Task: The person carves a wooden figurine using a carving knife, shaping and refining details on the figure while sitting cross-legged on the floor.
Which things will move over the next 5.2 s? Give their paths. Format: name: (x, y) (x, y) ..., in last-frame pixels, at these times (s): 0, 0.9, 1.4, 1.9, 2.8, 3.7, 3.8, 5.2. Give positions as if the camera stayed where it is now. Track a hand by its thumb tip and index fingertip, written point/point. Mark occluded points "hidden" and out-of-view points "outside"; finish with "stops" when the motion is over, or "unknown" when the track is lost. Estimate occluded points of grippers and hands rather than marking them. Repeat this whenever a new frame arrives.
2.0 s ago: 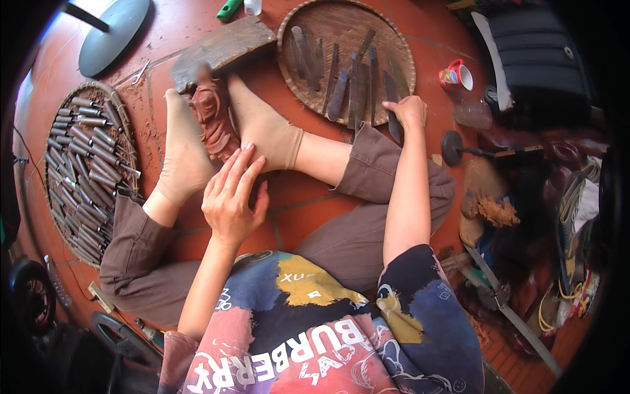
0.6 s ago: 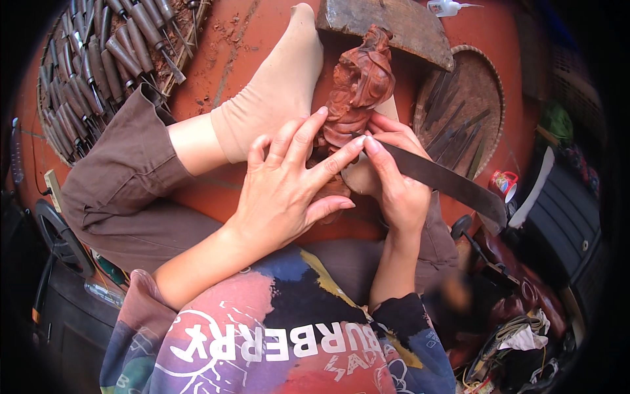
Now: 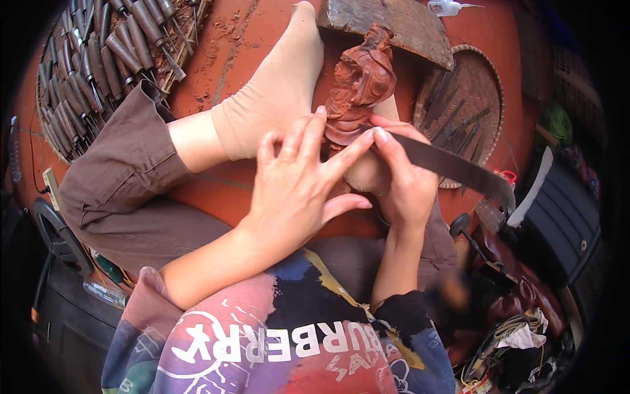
long flat steel carving knife: (443, 163) (446, 162) (441, 153) (445, 164) (449, 155) (443, 130) (443, 130) (454, 106)
left hand: (357, 206)/(367, 136) (355, 204)/(364, 136) (356, 201)/(365, 133) (353, 205)/(362, 135) (364, 197)/(371, 129) (398, 233)/(432, 176) (398, 229)/(431, 172) (401, 208)/(421, 130)
right hand: (372, 135)/(370, 131) (371, 133)/(368, 128) (375, 129)/(372, 125) (368, 129)/(368, 125) (378, 127)/(376, 121) (378, 127)/(386, 117) (377, 126)/(384, 115) (378, 115)/(384, 108)

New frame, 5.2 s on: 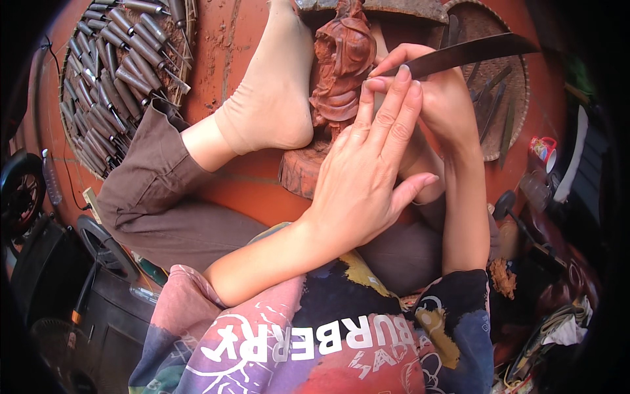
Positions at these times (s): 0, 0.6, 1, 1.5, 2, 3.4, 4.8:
long flat steel carving knife: (451, 57) (446, 69) (449, 60) (442, 96) (447, 78) (439, 111) (407, 114)
left hand: (419, 184)/(414, 88) (420, 181)/(417, 94) (421, 186)/(415, 94) (406, 199)/(414, 121) (413, 183)/(414, 99) (397, 203)/(413, 124) (408, 190)/(403, 107)
right hand: (371, 85)/(376, 78) (379, 87)/(379, 78) (377, 85)/(376, 76) (375, 101)/(376, 90) (374, 86)/(377, 76) (379, 99)/(370, 96) (421, 150)/(407, 112)

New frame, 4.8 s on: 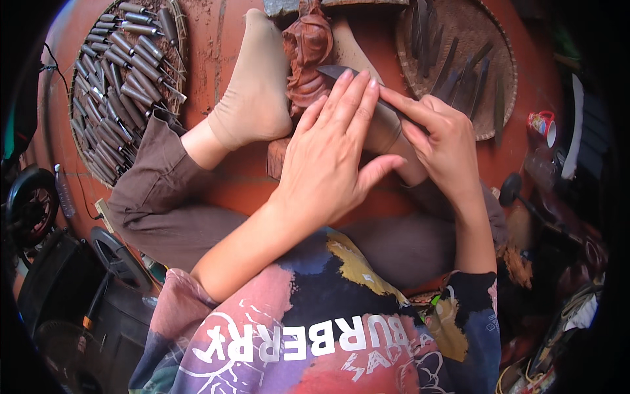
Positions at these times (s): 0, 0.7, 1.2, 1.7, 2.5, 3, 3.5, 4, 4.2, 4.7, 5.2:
long flat steel carving knife: (380, 97) (380, 107) (383, 103) (377, 115) (381, 124) (381, 119) (390, 110) (385, 100) (382, 128) (369, 137) (361, 152)
left hand: (391, 170)/(371, 88) (388, 178)/(371, 94) (394, 178)/(373, 92) (388, 188)/(369, 98) (388, 192)/(371, 108) (391, 182)/(375, 103) (394, 184)/(376, 96) (391, 197)/(372, 101) (384, 206)/(367, 114) (376, 211)/(358, 122) (332, 187)/(289, 136)
right hand: (402, 130)/(378, 93) (408, 130)/(381, 95) (412, 120)/(384, 87) (411, 133)/(379, 98) (412, 145)/(385, 108) (408, 139)/(386, 105) (416, 135)/(387, 98) (418, 140)/(384, 99) (412, 153)/(381, 109) (404, 167)/(373, 124) (382, 197)/(373, 148)

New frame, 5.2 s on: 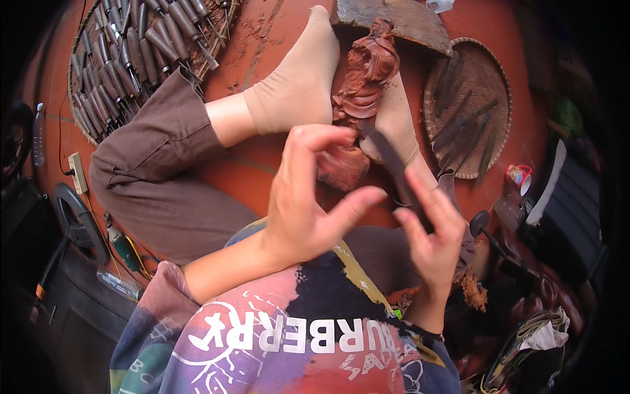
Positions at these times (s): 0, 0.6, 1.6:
long flat steel carving knife: (394, 167) (381, 221) (460, 122)
left hand: (377, 192)/(358, 138) (352, 187)/(353, 180) (339, 152)/(336, 145)
right hand: (399, 209)/(409, 167) (368, 260)/(376, 184) (386, 97)/(390, 93)

